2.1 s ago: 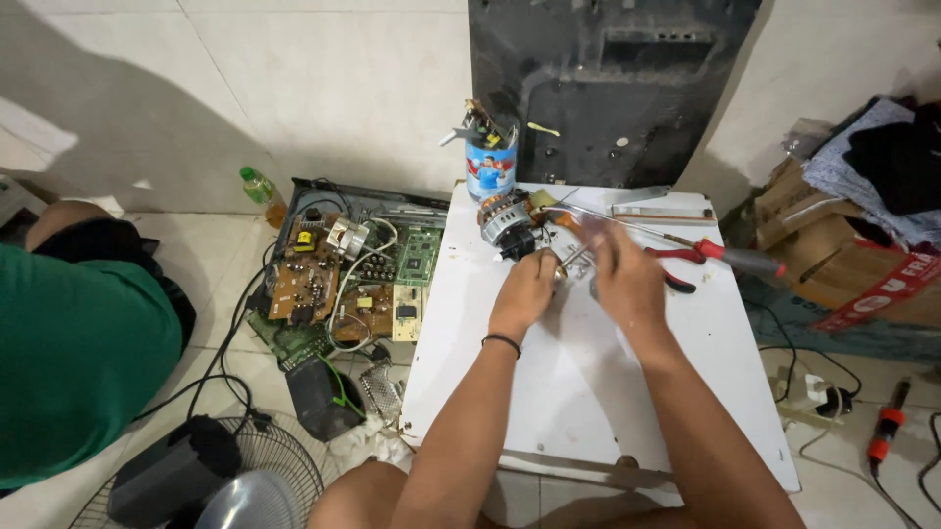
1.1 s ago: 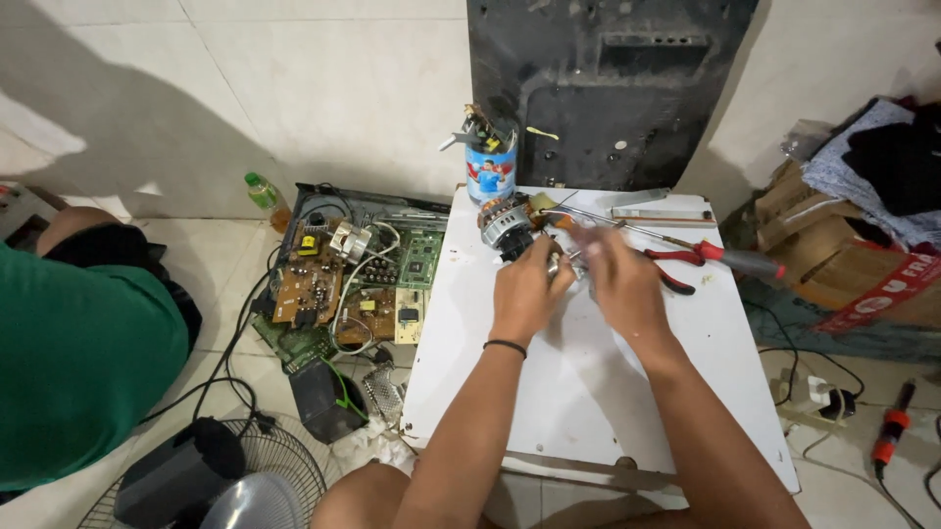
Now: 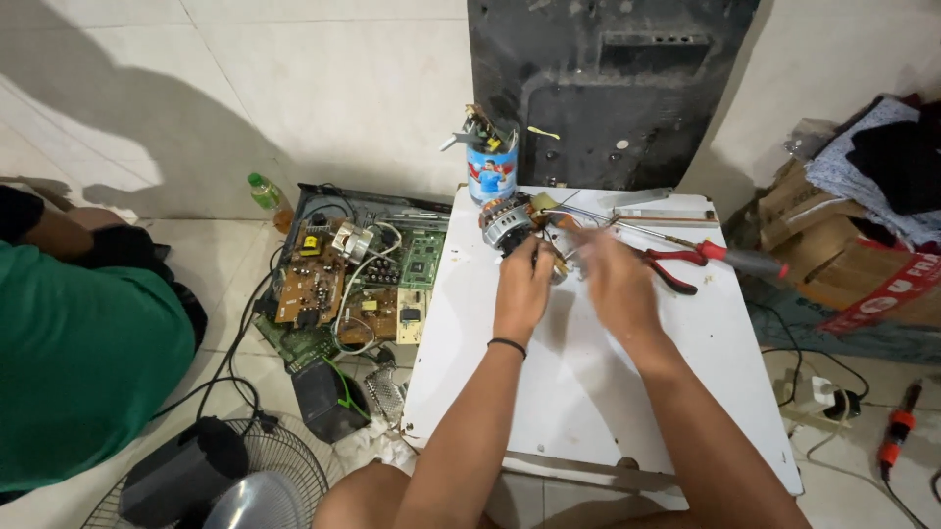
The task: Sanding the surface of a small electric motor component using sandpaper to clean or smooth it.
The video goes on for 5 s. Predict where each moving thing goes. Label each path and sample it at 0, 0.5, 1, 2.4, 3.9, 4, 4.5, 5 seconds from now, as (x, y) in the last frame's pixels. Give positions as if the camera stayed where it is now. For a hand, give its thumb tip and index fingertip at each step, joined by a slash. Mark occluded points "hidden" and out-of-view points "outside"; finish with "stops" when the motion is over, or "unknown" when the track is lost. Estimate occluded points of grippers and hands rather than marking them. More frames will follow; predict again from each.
folded brown sandpaper: (575, 240) (566, 250) (570, 244) (598, 233) (580, 242) (593, 238) (567, 256) (558, 262)
left hand: (543, 245)/(553, 261) (539, 252)/(552, 269) (543, 250)/(544, 252) (559, 252)/(549, 248) (536, 256)/(552, 267) (544, 259)/(558, 270) stops
right hand: (589, 245)/(593, 230) (576, 254)/(572, 237) (575, 254)/(575, 242) (585, 246)/(587, 240) (576, 256)/(578, 248) (589, 247)/(591, 239) (579, 256)/(582, 244) (575, 263)/(576, 255)

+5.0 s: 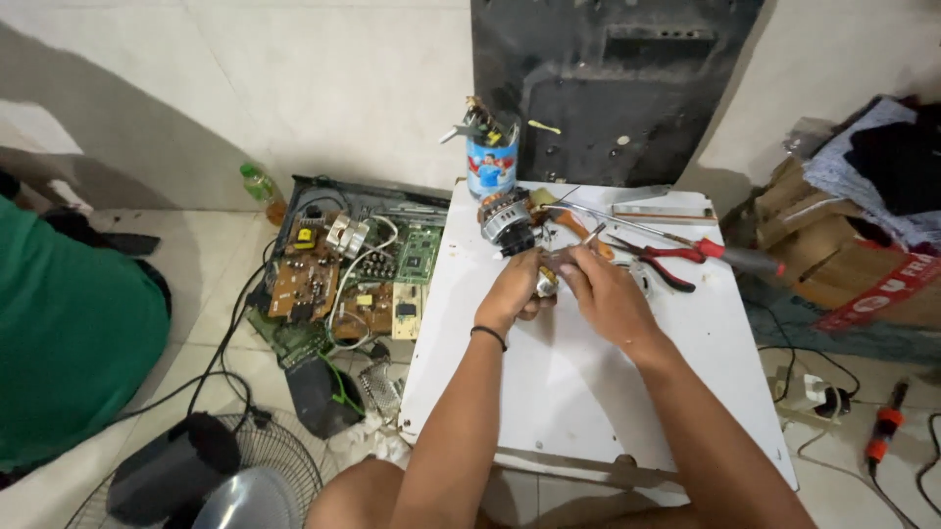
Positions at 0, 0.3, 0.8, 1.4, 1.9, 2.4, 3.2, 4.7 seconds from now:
folded brown sandpaper: (559, 259) (575, 243) (597, 229) (557, 258) (586, 237) (609, 227) (567, 248) (629, 230)
left hand: (545, 261)/(557, 270) (546, 260)/(557, 268) (547, 261)/(552, 267) (544, 260)/(556, 272) (543, 263)/(555, 274) (543, 260)/(558, 275) (549, 253)/(540, 249) (533, 249)/(550, 257)
right hand: (575, 260)/(577, 252) (578, 256)/(578, 249) (574, 248)/(583, 238) (571, 260)/(573, 256) (576, 253)/(578, 248) (593, 243)/(596, 239) (586, 251)/(594, 238) (633, 228)/(624, 224)

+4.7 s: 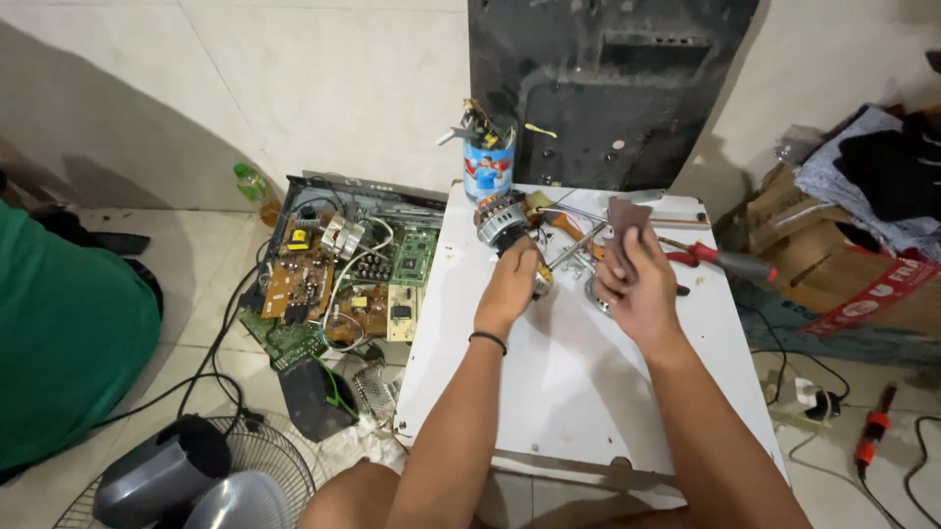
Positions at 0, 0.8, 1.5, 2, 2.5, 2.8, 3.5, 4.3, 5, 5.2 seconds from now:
metal motor rotor with shaft: (545, 272) (545, 268) (549, 257) (549, 256) (546, 248) (547, 252) (551, 259) (557, 267) stops
folded brown sandpaper: (626, 229) (624, 240) (629, 235) (622, 238) (622, 241) (614, 242) (613, 236) (599, 226) (594, 231) (627, 234)
left hand: (530, 247)/(547, 255) (533, 244)/(544, 253) (568, 272)/(547, 254) (566, 270)/(543, 248) (562, 245)/(555, 246) (565, 253)/(557, 249) (570, 260)/(560, 259) (543, 243)/(550, 274) (547, 251)/(553, 275) (544, 250)/(557, 270)
right hand: (630, 227)/(622, 223) (633, 231)/(616, 240) (643, 222)/(631, 226) (631, 229)/(621, 227) (630, 225)/(626, 221) (644, 221)/(615, 220) (613, 235)/(613, 221) (589, 245)/(585, 223) (588, 245)/(584, 221) (631, 235)/(627, 215)

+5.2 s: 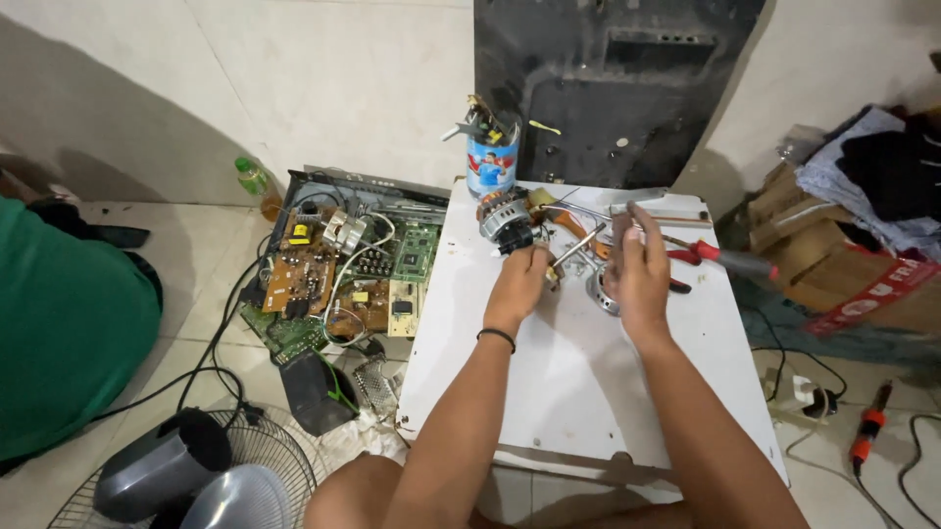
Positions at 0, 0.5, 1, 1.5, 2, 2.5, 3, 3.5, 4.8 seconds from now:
folded brown sandpaper: (623, 232) (618, 251) (611, 252) (611, 276) (612, 300) (622, 296) (639, 250) (587, 223) (567, 246)
left hand: (541, 249)/(554, 268) (553, 247)/(566, 268) (554, 243)/(563, 267) (550, 246)/(557, 268) (555, 250)/(563, 274) (560, 256)/(566, 278) (562, 251)/(571, 273) (545, 233)/(561, 252) (542, 241)/(556, 271)
right hand: (628, 234)/(623, 213) (639, 226)/(609, 240) (610, 234)/(613, 238) (603, 264)/(616, 262) (599, 278)/(612, 279) (625, 288)/(636, 282) (630, 269)/(631, 255) (582, 240)/(569, 223) (570, 255)/(560, 248)

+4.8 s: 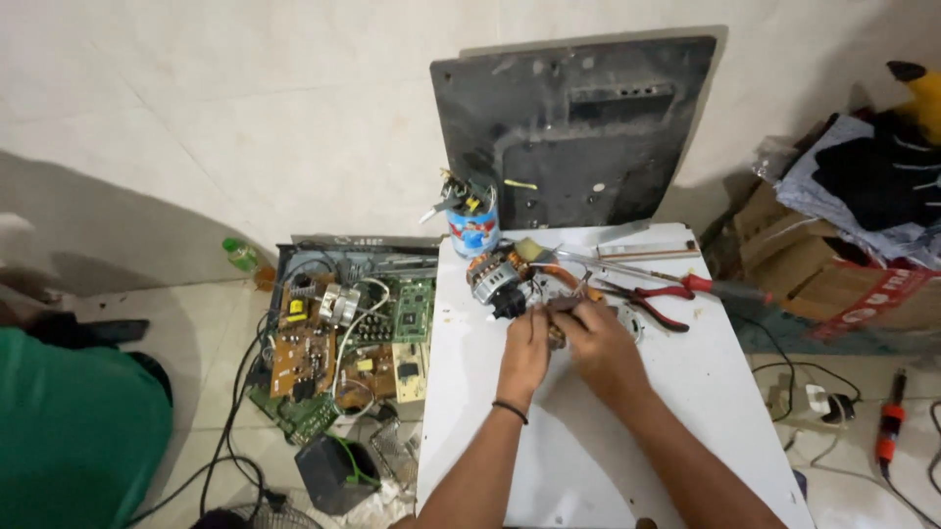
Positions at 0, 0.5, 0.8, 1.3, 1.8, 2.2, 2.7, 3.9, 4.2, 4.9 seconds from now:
metal motor rotor with shaft: (556, 331) (560, 331) (558, 329) (557, 326) (557, 326) (557, 326) (557, 324) (553, 330) (554, 331) (546, 303)
folded brown sandpaper: (565, 306) (572, 303) (591, 277) (591, 278) (597, 272) (571, 300) (576, 292) (636, 270) (628, 271) (625, 278)
left hand: (539, 305)/(557, 330) (541, 306)/(560, 329) (539, 305)/(556, 333) (539, 304)/(555, 328) (542, 303)/(554, 333) (541, 301)/(552, 334) (541, 304)/(552, 336) (545, 304)/(561, 332) (543, 302)/(565, 331) (557, 306)/(554, 288)
right hand: (569, 315)/(558, 307) (571, 314)/(561, 307) (580, 303)/(576, 298) (581, 306)/(574, 297) (578, 296)/(574, 288) (578, 312)/(562, 301) (583, 307)/(569, 289) (630, 291)/(623, 272) (624, 290)/(617, 272) (625, 280)/(618, 269)

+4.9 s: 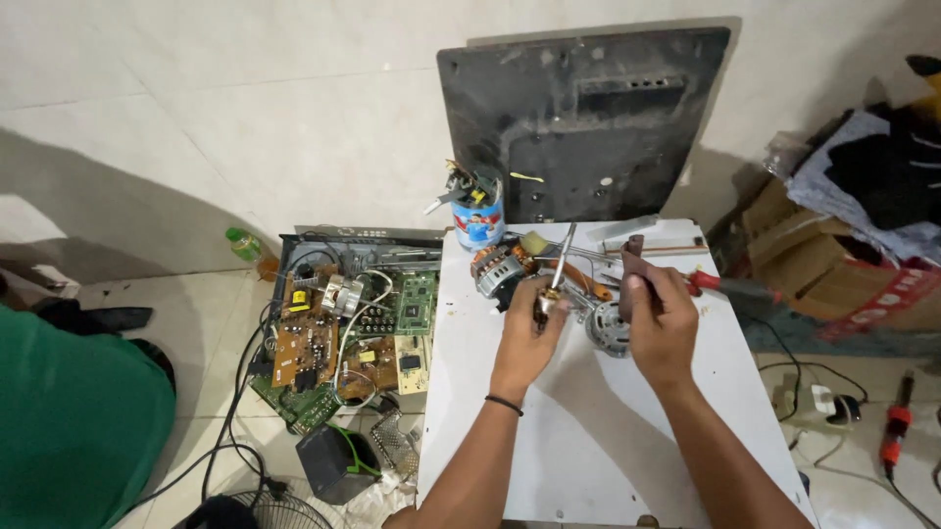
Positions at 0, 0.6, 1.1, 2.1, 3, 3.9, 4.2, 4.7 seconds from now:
metal motor rotor with shaft: (550, 298) (545, 304) (550, 324) (549, 326) (553, 321) (560, 323) (553, 320) (549, 320)
folded brown sandpaper: (632, 273) (619, 252) (597, 261) (570, 297) (572, 287) (595, 266) (568, 288) (561, 289)
left hand: (561, 302)/(558, 283) (575, 313)/(553, 295) (570, 335)/(561, 324) stops
right hand: (632, 276)/(625, 264) (611, 277)/(597, 259) (600, 282)/(583, 268) (575, 311)/(558, 301) (587, 302)/(572, 290) (584, 293)/(572, 282) (586, 303)/(577, 296) (573, 303)/(562, 291)

